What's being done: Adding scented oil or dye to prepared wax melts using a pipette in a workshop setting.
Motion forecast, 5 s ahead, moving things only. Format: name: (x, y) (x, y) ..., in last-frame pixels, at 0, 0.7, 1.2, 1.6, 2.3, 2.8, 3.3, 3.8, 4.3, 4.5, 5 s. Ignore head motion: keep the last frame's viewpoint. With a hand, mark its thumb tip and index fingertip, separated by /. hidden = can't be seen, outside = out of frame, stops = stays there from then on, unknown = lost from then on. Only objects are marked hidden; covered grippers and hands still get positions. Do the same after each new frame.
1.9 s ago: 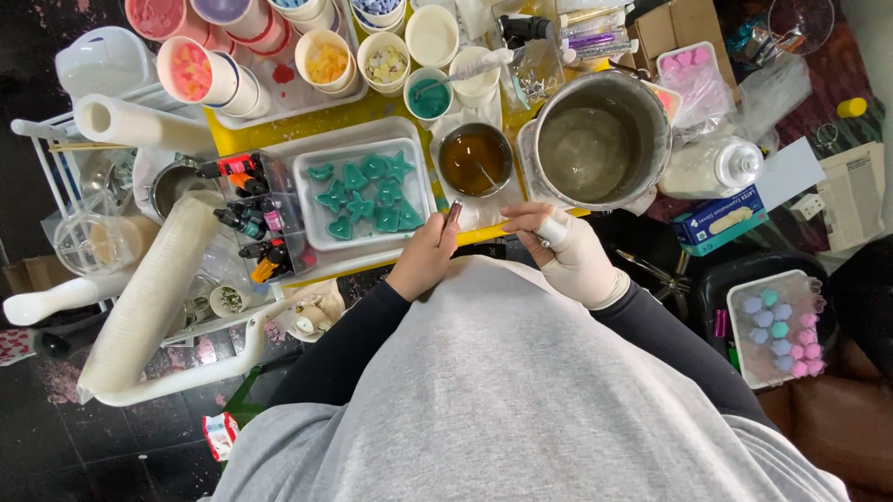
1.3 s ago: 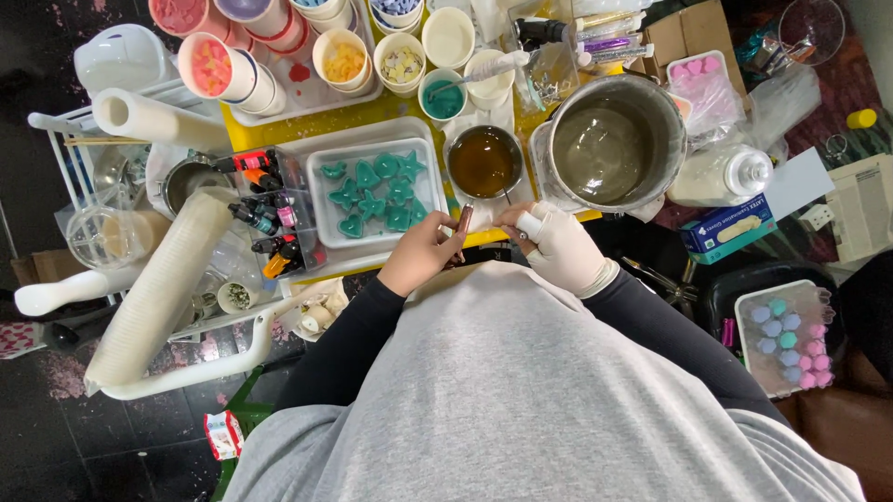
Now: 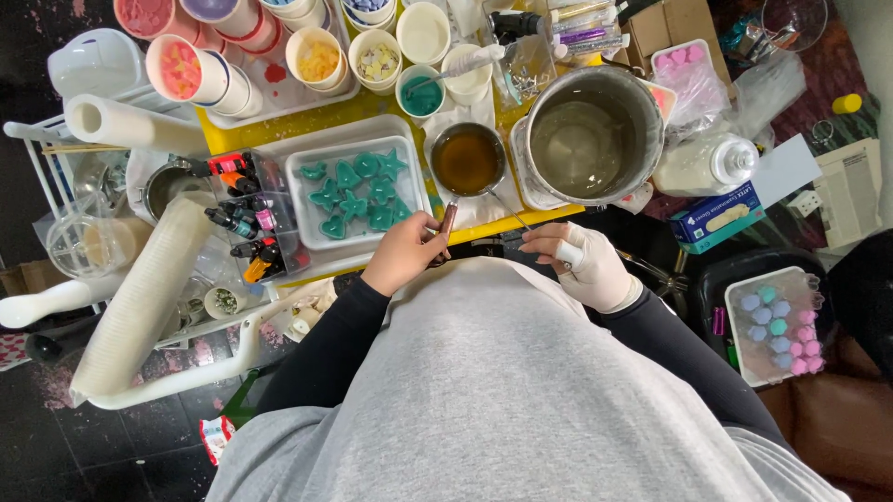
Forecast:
thin metal stirring spoon: (513, 211) (509, 209) (536, 216) (508, 218) (496, 209) (471, 215) stops
clear plastic pipette: hidden hidden hidden hidden hidden hidden hidden outside (656, 74) (591, 151) (521, 184)
left hand: (445, 237)/(441, 233) (447, 237)/(440, 232) (441, 222)/(436, 234) (444, 226)/(440, 239) (452, 239)/(450, 242) (451, 240)/(446, 226) (420, 224)/(413, 207) (405, 224)/(396, 209) (422, 222)/(418, 210) (416, 219)/(415, 212) (411, 231)/(404, 195)
right hand: (543, 256)/(526, 249) (529, 254)/(519, 245) (550, 270)/(549, 263) (523, 265)/(507, 250) (485, 259)/(482, 218) (594, 174)/(601, 175) (582, 15)/outside outside (718, 94)/(724, 100) (630, 173)/(647, 175) (545, 213)/(554, 199)

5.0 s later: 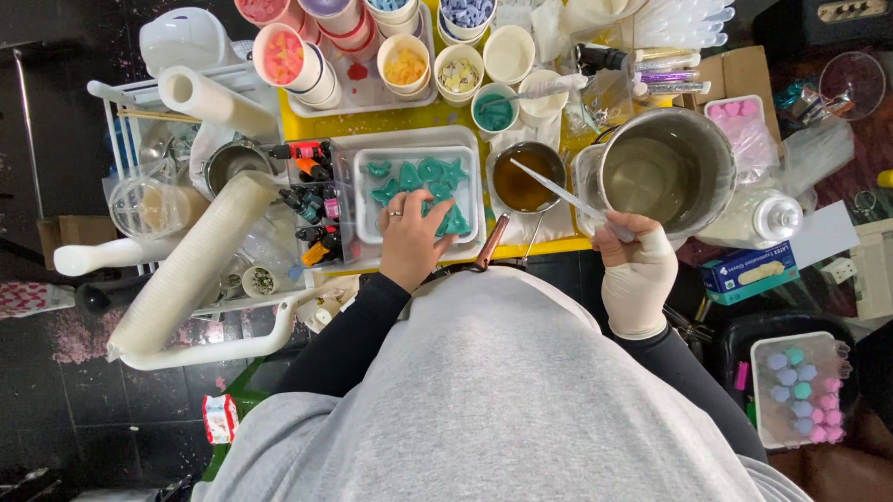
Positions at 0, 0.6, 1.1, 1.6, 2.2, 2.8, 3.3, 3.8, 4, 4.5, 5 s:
clear plastic pipette: (575, 202) (583, 214) (575, 214) (568, 214) (545, 216) (547, 222) (554, 221) (556, 213) (544, 215) (554, 224) (544, 218)
teal triangular wax melt: (455, 222) (455, 222) (455, 222) (465, 221) (476, 221) (509, 233) (535, 235) (525, 237) (520, 234) (525, 230) (532, 229)
left hand: (454, 240)/(452, 204) (454, 249)/(465, 219) (448, 242)/(460, 216) (451, 231)/(457, 207) (436, 227)/(453, 209) (462, 249)/(477, 205) (473, 261)/(460, 189) (476, 263)/(474, 203) (471, 258)/(467, 201) stops
right hand: (597, 233)/(608, 219) (606, 239)/(620, 230) (593, 241)/(607, 231) (585, 238)/(597, 229) (554, 247)/(568, 244) (573, 258)/(581, 240) (576, 254)/(588, 236) (566, 245)/(584, 238) (562, 243)/(575, 233) (580, 250)/(588, 249) (559, 236)/(566, 234)

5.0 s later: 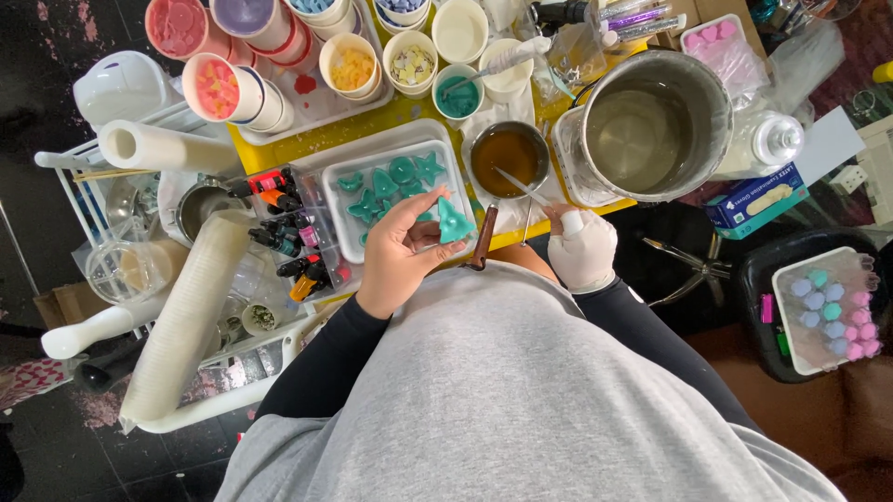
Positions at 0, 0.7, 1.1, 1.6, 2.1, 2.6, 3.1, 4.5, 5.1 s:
clear plastic pipette: (532, 194) (531, 189) (530, 189) (542, 183) (547, 207) (580, 229) (587, 224) (669, 158) (664, 159)
teal triangular wax melt: (452, 223) (446, 220) (446, 219) (443, 217) (446, 215) (449, 216) (448, 217) (550, 214) (552, 215)
left hand: (458, 246)/(444, 186) (451, 243)/(435, 184) (452, 242)/(436, 183) (451, 237)/(434, 182) (455, 235)/(436, 185) (459, 236)/(442, 187) (459, 236)/(443, 188) (556, 243)/(535, 179) (559, 242)/(538, 180)
right hand: (550, 210)/(556, 207) (544, 204)/(554, 204) (539, 207)/(553, 197) (547, 210)/(563, 198) (558, 224)/(571, 215) (590, 242)/(601, 230) (597, 237)/(609, 230) (787, 141)/(736, 140) (775, 135)/(724, 142)

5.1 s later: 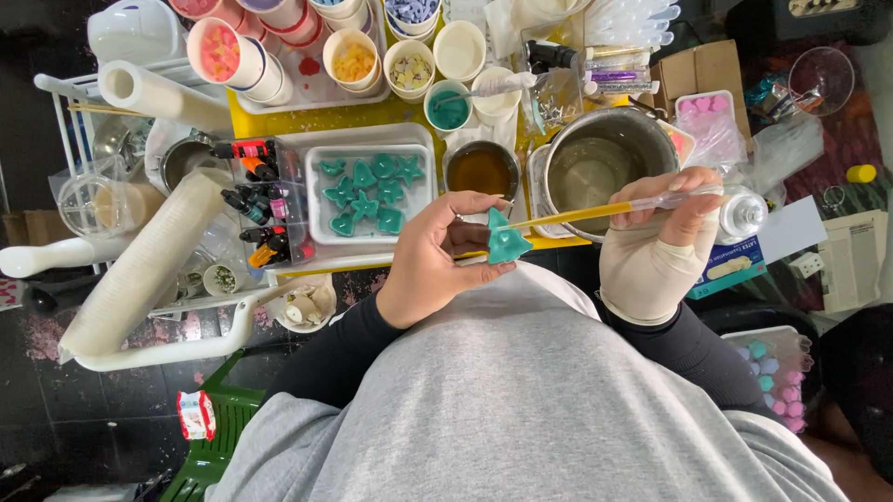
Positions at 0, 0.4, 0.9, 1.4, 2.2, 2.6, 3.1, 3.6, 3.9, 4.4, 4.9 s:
clear plastic pipette: (618, 208) (615, 208) (618, 208) (612, 209) (606, 208) (606, 208) (605, 208) (610, 205) (612, 205) (617, 204) (637, 203)
right hand: (718, 206)/(674, 203) (711, 204)/(667, 200) (714, 205)/(671, 204) (707, 207)/(666, 204) (697, 207)/(661, 204) (698, 205)/(661, 201) (699, 205)/(665, 202) (708, 202)/(669, 202) (708, 205)/(671, 202) (713, 202)/(676, 202) (743, 202)/(697, 204)

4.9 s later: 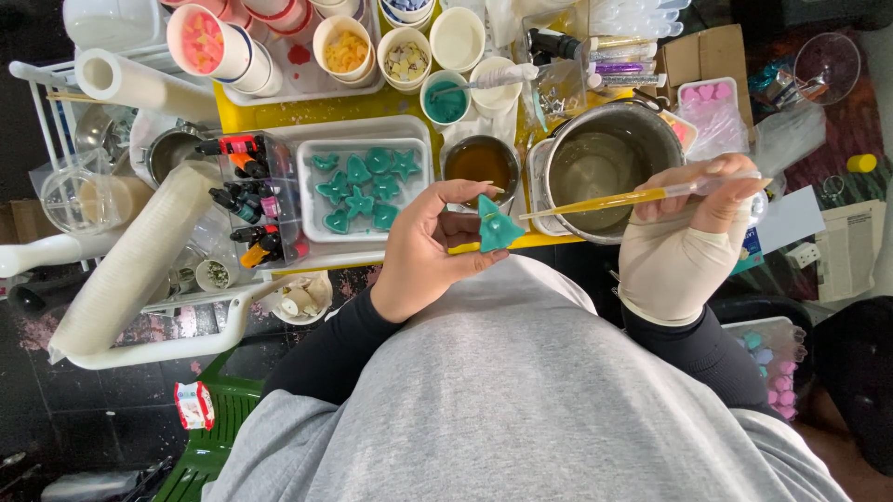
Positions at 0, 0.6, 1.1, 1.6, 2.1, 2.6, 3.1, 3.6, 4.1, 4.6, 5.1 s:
clear plastic pipette: (645, 195) (646, 205) (642, 198) (616, 191) (595, 188) (596, 189) (604, 185) (605, 184) (598, 185) (606, 183) (617, 178)
teal triangular wax melt: (497, 227) (499, 224) (501, 231) (506, 240) stops
left hand: (499, 254)/(486, 192) (504, 251)/(488, 188) (501, 258)/(496, 191) (504, 270)/(505, 198) stops
right hand: (754, 195)/(706, 196) (751, 205)/(708, 201) (747, 180)/(697, 191) (704, 166)/(667, 170) (677, 145)/(639, 159) (674, 152)/(638, 163) (684, 147)/(644, 159) (691, 147)/(652, 161) (683, 146)/(645, 163) (696, 142)/(655, 164) (709, 141)/(667, 159)

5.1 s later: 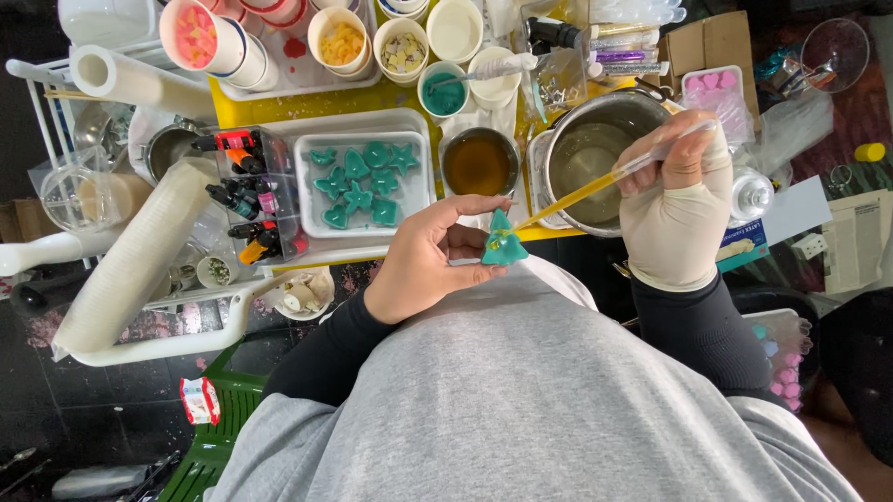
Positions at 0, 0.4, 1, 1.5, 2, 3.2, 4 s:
clear plastic pipette: (613, 177) (620, 175) (608, 179) (623, 176) (641, 178) (600, 220) (601, 217)
teal triangular wax melt: (501, 243) (500, 242) (501, 243) (501, 244) (498, 233) (493, 218) (492, 218)
left hand: (499, 273)/(504, 201) (498, 272)/(503, 202) (500, 273)/(505, 203) (499, 273)/(504, 201) (496, 263)/(497, 194) (496, 244)/(482, 185) (496, 245)/(482, 184)
right hand: (704, 140)/(663, 158) (719, 137)/(676, 156) (699, 139)/(658, 155) (722, 138)/(679, 154) (734, 157)/(688, 160) (689, 226)/(658, 219) (687, 223)/(660, 216)

